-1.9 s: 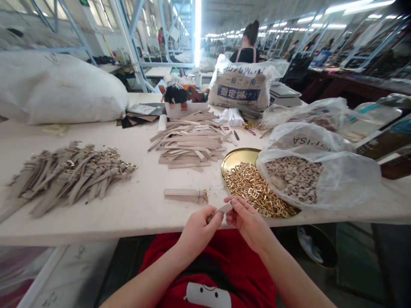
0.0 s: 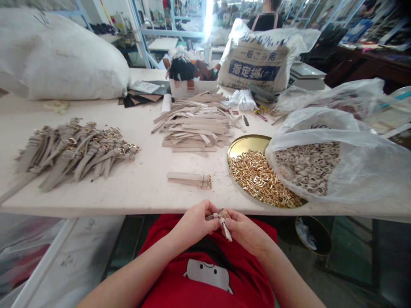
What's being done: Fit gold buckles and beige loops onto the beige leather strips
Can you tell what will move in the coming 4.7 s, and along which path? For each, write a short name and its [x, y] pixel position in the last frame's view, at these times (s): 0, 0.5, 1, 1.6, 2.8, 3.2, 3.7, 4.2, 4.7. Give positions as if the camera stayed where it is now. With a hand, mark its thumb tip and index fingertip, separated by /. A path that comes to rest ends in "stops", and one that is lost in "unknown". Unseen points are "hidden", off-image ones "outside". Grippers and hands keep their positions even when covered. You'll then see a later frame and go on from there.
beige leather strap with gold buckle: [218, 218] [218, 226] [214, 229] [219, 222] [221, 242] [222, 241] [217, 224] [193, 173] [191, 166]
small beige loop: [223, 222] [223, 227] [221, 229] hidden hidden hidden hidden hidden hidden
left hand: [221, 221]/[216, 218] [223, 232]/[218, 229] [219, 238]/[213, 233] [224, 224]/[219, 226] [227, 242]/[218, 257] [227, 244]/[221, 258] [221, 224]/[215, 236] [195, 162]/[193, 165] [195, 151]/[191, 152]
right hand: [225, 219]/[226, 222] [222, 221]/[217, 225] [221, 228]/[222, 229] [225, 220]/[223, 222] [225, 238]/[220, 229] [225, 239]/[219, 230] [224, 216]/[216, 212] [197, 180]/[198, 169] [215, 171]/[214, 163]

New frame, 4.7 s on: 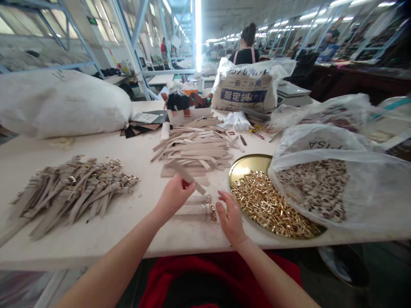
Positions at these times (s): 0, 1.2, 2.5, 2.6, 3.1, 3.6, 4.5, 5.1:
beige leather strip: [188, 177] [225, 270] [239, 248] [240, 244] [247, 238] [247, 238] [237, 260] [235, 230]
small beige loop: hidden hidden [305, 193] [317, 188] [308, 196] [309, 196] [245, 256] [234, 232]
left hand: [195, 184]/[191, 185] [237, 252]/[244, 243] [244, 250]/[244, 256] [243, 250]/[243, 257] [250, 243]/[249, 252] [250, 243]/[249, 253] [236, 263]/[234, 278] [235, 230]/[234, 244]
right hand: [219, 204]/[217, 194] [287, 185]/[290, 182] [303, 188]/[305, 187] [310, 187]/[311, 186] [308, 194]/[312, 191] [306, 192]/[307, 192] [246, 259]/[242, 249] [257, 215]/[260, 218]

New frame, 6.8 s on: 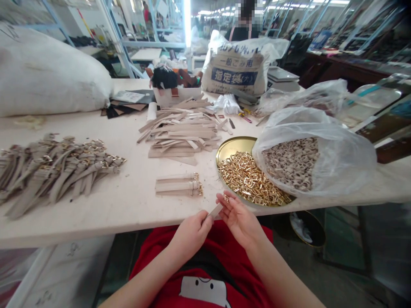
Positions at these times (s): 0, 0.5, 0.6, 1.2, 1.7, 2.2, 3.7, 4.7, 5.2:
beige leather strip: [213, 214] [217, 204] [217, 207] [202, 236] [217, 227] [216, 223] [230, 204] [226, 199] [219, 207]
gold buckle: [226, 198] [213, 204] [214, 206] [211, 222] [214, 225] [214, 219] [222, 205] hidden hidden
small beige loop: hidden hidden hidden hidden hidden hidden hidden [256, 177] [227, 204]
left hand: [212, 215]/[210, 227] [219, 207]/[216, 215] [219, 208]/[215, 217] [210, 218]/[212, 233] [219, 230]/[214, 237] [221, 227]/[215, 232] [231, 208]/[220, 213] [229, 197]/[230, 209] [219, 208]/[218, 220]
right hand: [228, 198]/[226, 193] [220, 203]/[217, 203] [221, 202]/[218, 204] [216, 221]/[213, 218] [220, 229]/[219, 226] [219, 222]/[220, 223] [229, 204]/[232, 208] [260, 176]/[255, 177] [226, 200]/[224, 201]

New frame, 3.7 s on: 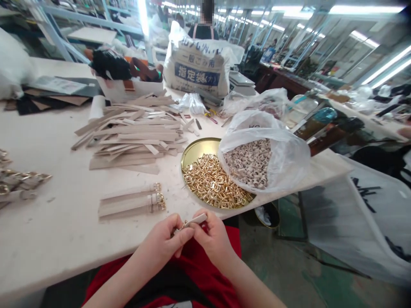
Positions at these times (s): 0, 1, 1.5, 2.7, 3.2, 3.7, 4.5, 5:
beige leather strip: [191, 223] [185, 221] [179, 230] [178, 232] [174, 250] [176, 262] [177, 267] [180, 297]
gold buckle: [183, 227] hidden hidden hidden [172, 249] [182, 258] [197, 254] [196, 287]
small beige loop: hidden [218, 187] [187, 225] [181, 231] [179, 253] [183, 266] [181, 265] [182, 298]
left hand: [192, 229]/[181, 237] [188, 219]/[191, 230] [178, 233]/[179, 245] [178, 236]/[181, 244] [177, 253]/[172, 246] [181, 263]/[176, 258] [182, 268]/[180, 269] [185, 300]/[184, 298]
right hand: [191, 224]/[194, 227] [221, 186]/[218, 187] [185, 222]/[185, 220] [184, 229]/[184, 229] [190, 245]/[185, 256] [181, 260]/[184, 263] [186, 254]/[188, 254] [185, 291]/[184, 295]

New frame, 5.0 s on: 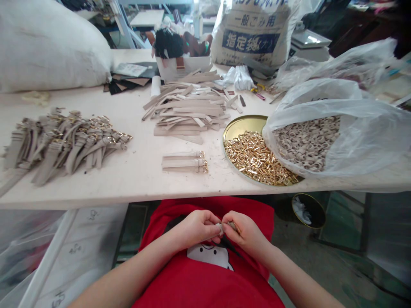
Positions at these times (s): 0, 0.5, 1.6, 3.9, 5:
small bunch of buckled beige straps: [184, 165] [184, 165] [184, 164] [51, 128] [60, 125]
beige leather strip: [220, 228] [219, 225] [187, 171] hidden hidden
gold buckle: [232, 226] [241, 220] [195, 175] hidden hidden
left hand: [225, 229]/[222, 230] [227, 222]/[223, 228] [186, 173]/[189, 154] [92, 130]/[85, 121] [197, 126]/[203, 124]
right hand: [224, 225]/[223, 228] [229, 216]/[227, 220] [201, 167]/[201, 159] [199, 176]/[197, 169] [204, 171]/[198, 166]

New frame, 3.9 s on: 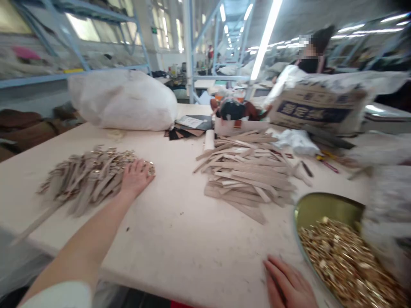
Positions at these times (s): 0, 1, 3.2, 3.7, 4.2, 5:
small bunch of buckled beige straps: [128, 177] [143, 183] stops
beige leather strip: hidden hidden [259, 221] [260, 212] [266, 250] outside
left hand: [154, 175]/[151, 165] [271, 204]/[277, 201] [251, 255]/[250, 246] [260, 218]/[255, 212] [272, 254]/[271, 259] outside
right hand: [269, 284]/[265, 266] [295, 297]/[284, 282] outside unknown

